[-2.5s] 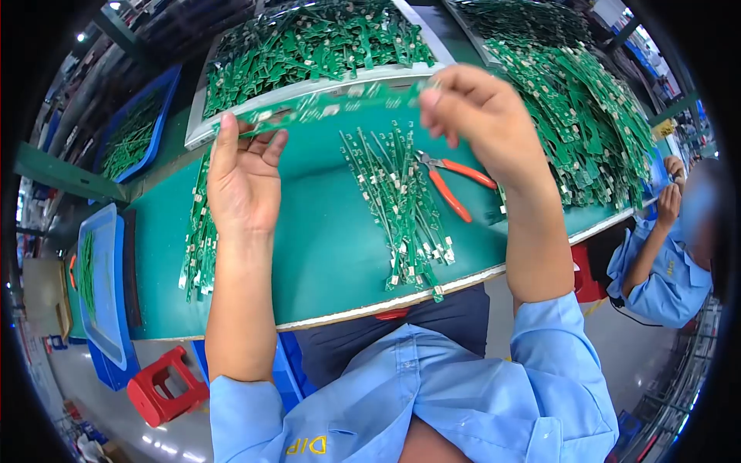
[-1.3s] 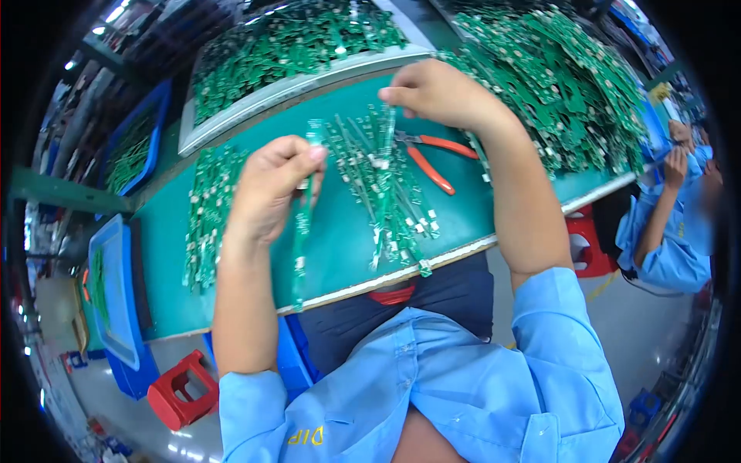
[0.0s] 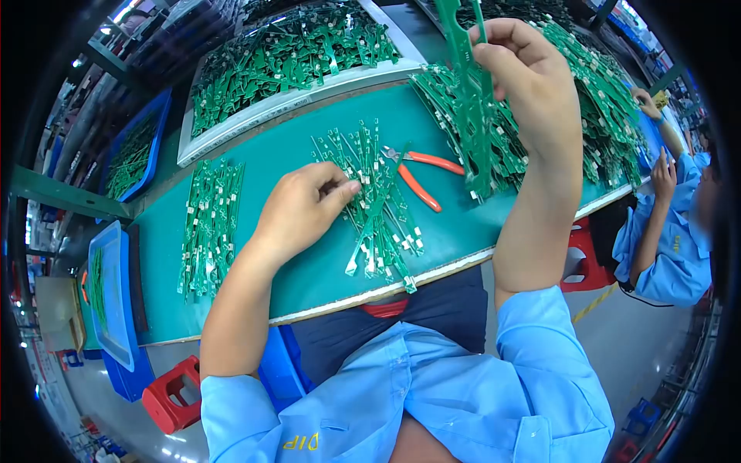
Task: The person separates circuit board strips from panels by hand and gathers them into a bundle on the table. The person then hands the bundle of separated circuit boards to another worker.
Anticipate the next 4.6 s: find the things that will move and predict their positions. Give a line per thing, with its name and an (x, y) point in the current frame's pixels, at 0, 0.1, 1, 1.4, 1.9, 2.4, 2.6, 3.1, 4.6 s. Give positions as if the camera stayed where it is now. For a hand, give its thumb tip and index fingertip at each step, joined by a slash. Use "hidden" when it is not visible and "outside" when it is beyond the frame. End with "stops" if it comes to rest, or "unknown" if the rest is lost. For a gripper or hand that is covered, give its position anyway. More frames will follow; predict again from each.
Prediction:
green circuit board panel: (472, 98) (415, 106) (309, 196) (310, 243) (311, 249) (284, 202) (280, 187) (302, 140) hidden
narrow green circuit strip: hidden hidden hidden hidden (347, 258) (368, 217) hidden hidden hidden
left hand: (358, 188)/(346, 190) (349, 175)/(348, 175) (317, 173)/(328, 166) (325, 188)/(318, 190) (319, 185)/(325, 193) (234, 140)/(247, 145) (201, 143)/(212, 140) (146, 153)/(195, 127) (214, 178)/(195, 185)
right hand: (477, 51)/(465, 39) (421, 71)/(408, 57) (305, 132)/(321, 147) (296, 149)/(321, 174) (296, 132)/(309, 177) (336, 138)/(355, 124) (325, 243)/(335, 223) (352, 102)/(363, 131) (357, 116)/(377, 111)

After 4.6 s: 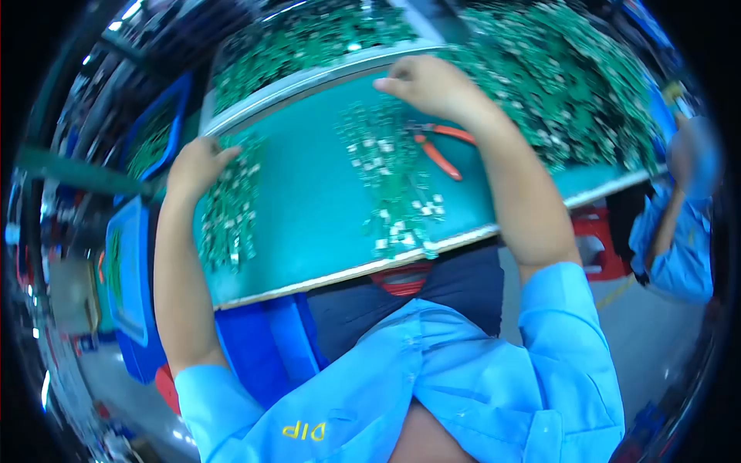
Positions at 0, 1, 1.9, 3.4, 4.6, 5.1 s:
green circuit board panel: hidden (457, 67) (344, 204) (322, 151) (327, 220) hidden
left hand: (236, 149)/(217, 157) (360, 137)/(358, 134) (351, 132)/(355, 149) (296, 127)/(309, 132) (334, 134)/(343, 158) (235, 153)/(214, 165)
right hand: (377, 86)/(397, 84) (447, 37)/(443, 22) (326, 98)/(343, 130) (370, 98)/(385, 117) (334, 106)/(354, 128) (435, 47)/(450, 42)

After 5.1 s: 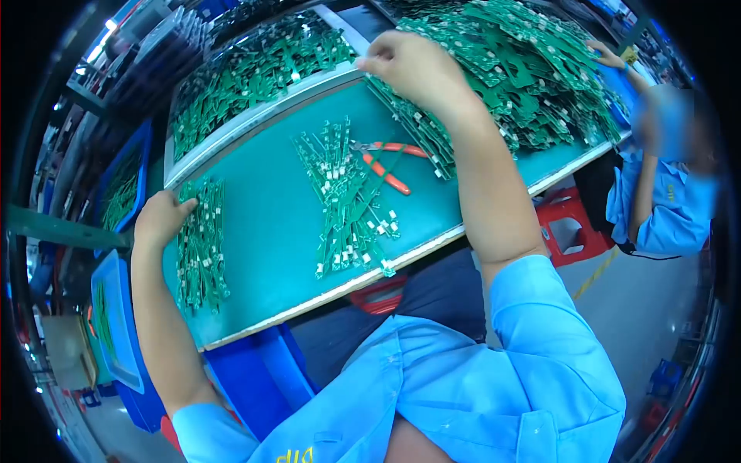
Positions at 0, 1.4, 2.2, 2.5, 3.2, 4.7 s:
green circuit board panel: hidden (259, 203) (277, 229) (261, 225) (240, 120) (241, 217)
left hand: (196, 199)/(178, 212) (270, 172)/(274, 173) (274, 179)/(283, 186) (247, 159)/(259, 173) (157, 173)/(179, 147) (251, 154)/(253, 177)
right hand: (363, 66)/(380, 57) (265, 136)/(271, 142) (252, 147)/(280, 171) (278, 118)/(303, 138) (308, 67)/(306, 86) (326, 118)/(344, 116)

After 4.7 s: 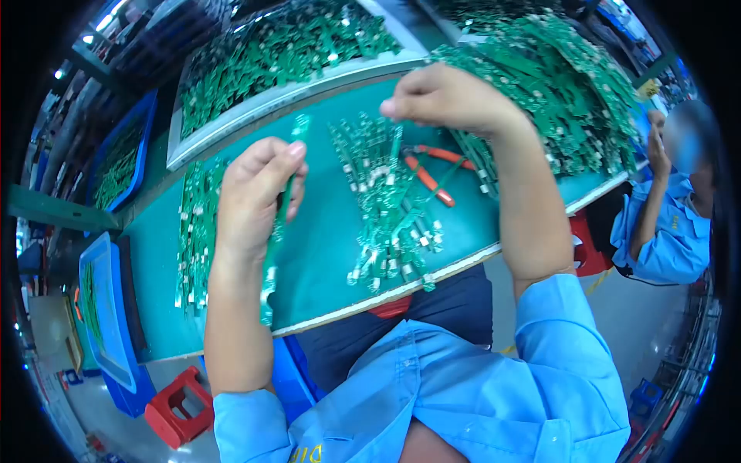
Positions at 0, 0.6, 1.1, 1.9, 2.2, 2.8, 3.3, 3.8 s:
green circuit board panel: hidden hidden (498, 58) (343, 234) (357, 262) (300, 187) (337, 95) (342, 246)
left hand: (301, 143)/(298, 171) (218, 191)/(203, 198) (349, 144)/(342, 138) (352, 183)/(351, 190) (336, 178)/(352, 182) (253, 138)/(270, 147) (234, 159)/(251, 128) (348, 177)/(341, 191)
right hand: (388, 113)/(403, 114) (480, 72)/(481, 65) (502, 24)/(505, 11) (331, 144)/(361, 171) (338, 137)/(351, 177) (368, 100)/(382, 96) (431, 34)/(412, 68) (329, 143)/(358, 168)

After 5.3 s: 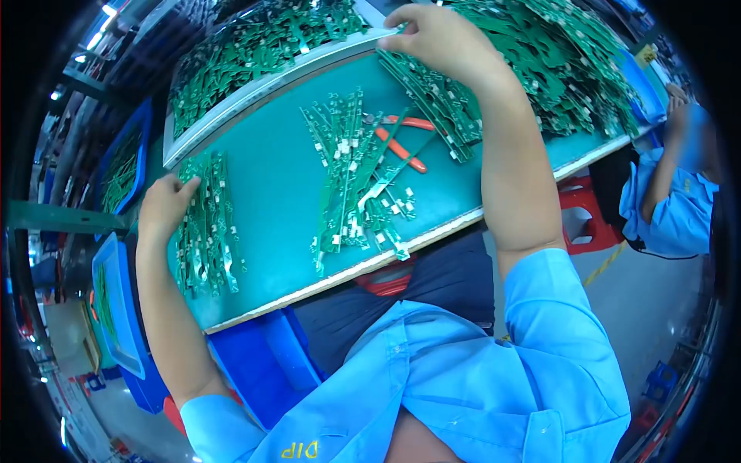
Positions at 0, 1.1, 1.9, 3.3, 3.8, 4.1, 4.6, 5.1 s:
green circuit board panel: hidden hidden hidden (284, 202) (281, 233) (267, 201) (221, 164) (284, 164)
left hand: (196, 177)/(182, 193) (299, 145)/(296, 155) (311, 148)/(307, 158) (278, 145)/(294, 150) (270, 161)/(278, 155) (279, 150)/(282, 163) (155, 141)/(170, 139) (130, 162)/(201, 147)
right hand: (383, 45)/(394, 27) (412, 63)/(419, 48) (409, 64)/(413, 43) (263, 108)/(300, 126) (265, 127)/(290, 151) (285, 102)/(326, 121) (291, 204)/(296, 183) (344, 33)/(352, 50)

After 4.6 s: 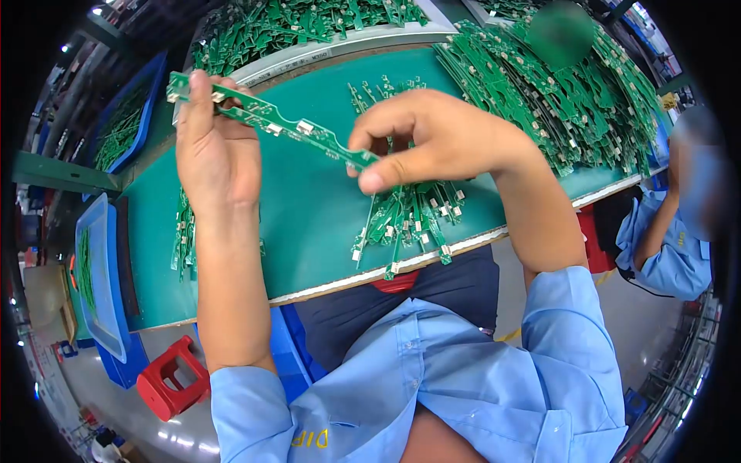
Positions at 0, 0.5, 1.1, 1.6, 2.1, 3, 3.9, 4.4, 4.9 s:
green circuit board panel: (278, 125) (366, 142) (347, 210) (302, 221) hidden hidden hidden hidden hidden
green circuit board panel: hidden hidden hidden hidden hidden (440, 76) (351, 167) (365, 199) (342, 163)
left hand: (189, 81)/(209, 82) (158, 95)/(267, 96) (371, 132)/(360, 144) (349, 107)/(345, 127) (244, 103)/(231, 122) (367, 109)/(362, 92) (376, 124)/(380, 119) (373, 133)/(367, 141) (326, 93)/(338, 104)
right hand: (368, 190)/(364, 166) (466, 24)/(469, 44) (363, 115)/(370, 136) (401, 71)/(431, 96) (424, 57)/(434, 59) (431, 46)/(427, 29) (366, 63)/(385, 107) (374, 77)/(381, 129) (393, 60)/(403, 61)

